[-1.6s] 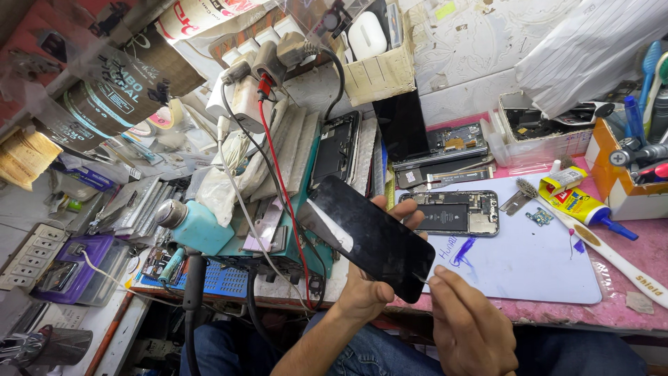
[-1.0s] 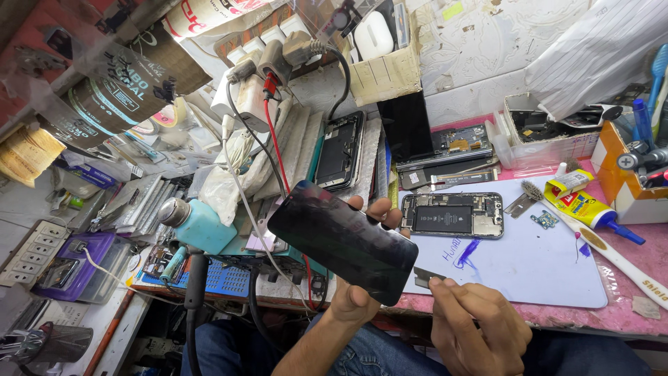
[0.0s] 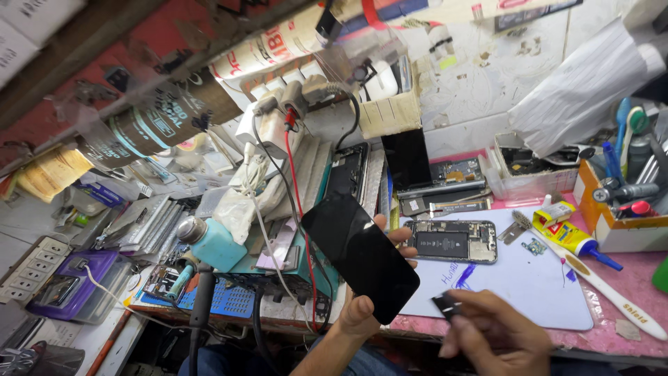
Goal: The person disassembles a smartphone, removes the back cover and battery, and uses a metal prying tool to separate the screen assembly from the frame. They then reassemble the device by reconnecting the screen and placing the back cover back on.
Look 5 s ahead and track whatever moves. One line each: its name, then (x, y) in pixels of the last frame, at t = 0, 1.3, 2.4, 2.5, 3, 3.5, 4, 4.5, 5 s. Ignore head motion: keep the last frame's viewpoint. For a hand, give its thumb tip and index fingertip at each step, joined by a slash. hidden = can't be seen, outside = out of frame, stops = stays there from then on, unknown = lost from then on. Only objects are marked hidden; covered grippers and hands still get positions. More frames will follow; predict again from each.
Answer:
black smartphone screen assembly: (360, 256) (409, 274) (447, 264) (451, 264) (442, 271) (417, 252) (404, 251) stops
thin metal prying blade: (446, 305) (462, 279) hidden hidden hidden hidden hidden hidden hidden
left hand: (365, 302)/(379, 219) (358, 310)/(430, 281) (454, 332)/(413, 243) (455, 337)/(409, 243) (416, 277)/(417, 254) (401, 268)/(382, 237) (419, 279)/(417, 276) (418, 279)/(419, 279) (406, 264)/(393, 234)
right hand: (461, 322)/(455, 292) (444, 323)/(459, 292) (464, 286)/(469, 261) (467, 280)/(472, 261) (478, 278)/(467, 262) (451, 291)/(451, 264) (439, 294)/(440, 269) (443, 294)/(444, 266) (437, 293)/(437, 266)

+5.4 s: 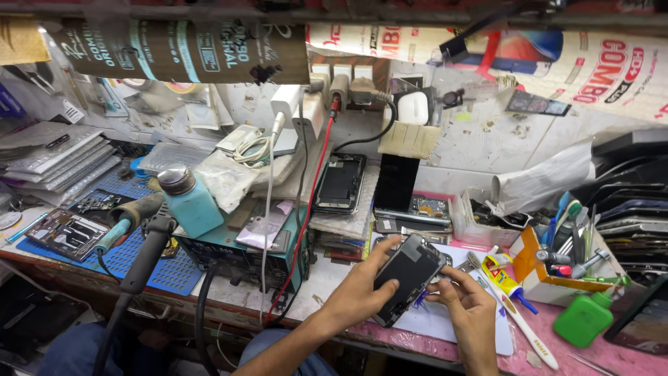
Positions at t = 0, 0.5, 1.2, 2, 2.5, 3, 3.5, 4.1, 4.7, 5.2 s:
black smartphone screen assembly: (406, 278) (403, 287) (403, 288) (392, 289) (389, 287) (388, 285) (386, 285) (387, 285) stops
thin metal prying blade: hidden hidden hidden (437, 280) (434, 301) (430, 304) (430, 304) (440, 300) stops
left hand: (396, 285)/(397, 236) (382, 291)/(402, 255) (399, 318)/(401, 256) (419, 327)/(420, 274) (419, 313)/(419, 267) (412, 314)/(422, 266) (413, 311)/(419, 268) (401, 309)/(406, 297) (398, 303)/(413, 274) (404, 301)/(416, 261)
right hand: (441, 287)/(441, 273) (436, 288)/(435, 292) (421, 302)/(434, 293) (442, 284)/(442, 280) (439, 302)/(435, 293) (435, 310)/(432, 299) (434, 308)/(433, 299) (444, 302)/(443, 292) (445, 301)/(445, 290) (448, 300)/(448, 288)

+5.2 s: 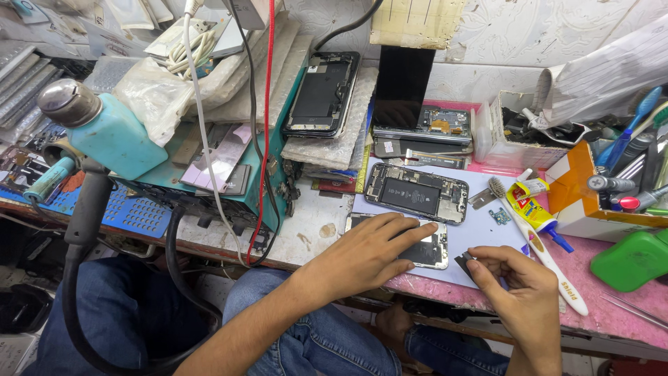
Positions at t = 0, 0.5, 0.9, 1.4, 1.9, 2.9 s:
black smartphone screen assembly: (397, 241) (394, 245) (389, 254) (381, 255) (381, 255) (387, 257)
left hand: (412, 270)/(436, 221) (354, 279)/(365, 222) (359, 294)/(356, 229) (267, 370)/(255, 329) (69, 352)/(65, 349) (337, 303)/(363, 255)

